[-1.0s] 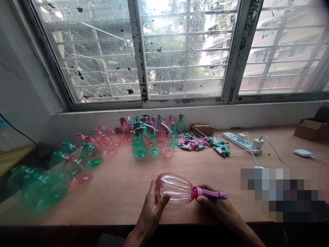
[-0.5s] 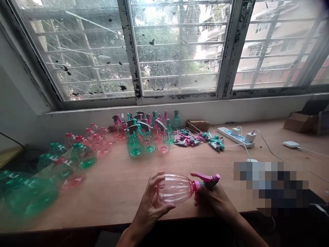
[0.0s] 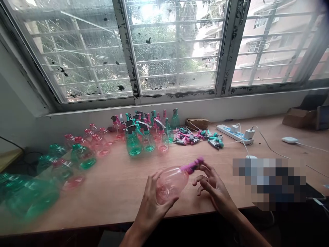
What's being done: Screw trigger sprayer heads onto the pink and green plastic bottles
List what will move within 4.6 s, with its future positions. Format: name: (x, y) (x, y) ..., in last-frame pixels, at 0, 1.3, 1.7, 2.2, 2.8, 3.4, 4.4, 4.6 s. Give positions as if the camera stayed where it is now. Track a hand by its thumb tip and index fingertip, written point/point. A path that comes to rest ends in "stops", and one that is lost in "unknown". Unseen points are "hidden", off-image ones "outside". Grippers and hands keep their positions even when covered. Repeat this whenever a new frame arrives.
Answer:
pink spray bottle with trigger head: (173, 183) (155, 148) stops
ribbed pink plastic bottle: (68, 176) (68, 176) (73, 173) (99, 177) (139, 183) (159, 179) (163, 180) (164, 183)
pink and black trigger sprayer head: hidden hidden hidden hidden hidden (194, 141) (196, 185) (191, 189)
left hand: (173, 194)/(163, 172) (110, 152)/(102, 145) (122, 176)/(118, 171) unknown
right hand: (201, 179)/(201, 162) (192, 186)/(188, 188) (191, 186)/(187, 188) (191, 186)/(187, 188) (189, 158)/(190, 153) (193, 144)/(191, 140) (188, 190)/(185, 183) (185, 188)/(183, 184)

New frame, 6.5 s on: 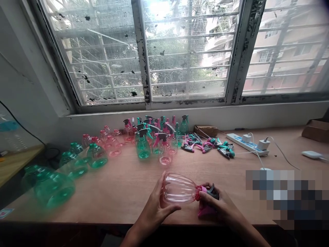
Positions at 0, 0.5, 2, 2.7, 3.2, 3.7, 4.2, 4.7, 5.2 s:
pink and black trigger sprayer head: (208, 197) (208, 196) (209, 196) (209, 196) (209, 196) (208, 196) (210, 194) (210, 193) (208, 189)
left hand: (178, 205)/(166, 170) (179, 206)/(167, 171) (179, 207)/(165, 171) (179, 204)/(166, 172) (179, 205)/(166, 170) (179, 207)/(165, 171) (179, 201)/(166, 168) (179, 199)/(167, 169) (177, 199)/(165, 171)

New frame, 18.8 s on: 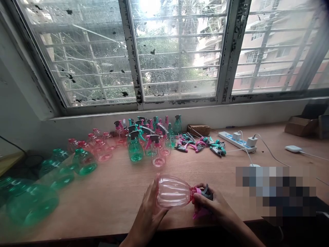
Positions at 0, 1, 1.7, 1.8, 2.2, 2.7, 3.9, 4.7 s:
left hand: (168, 203)/(157, 175) (168, 204)/(158, 177) (173, 211)/(159, 176) (171, 207)/(159, 176) (172, 210)/(158, 176) (172, 209)/(159, 175) (172, 209)/(159, 176) (170, 207)/(157, 176)

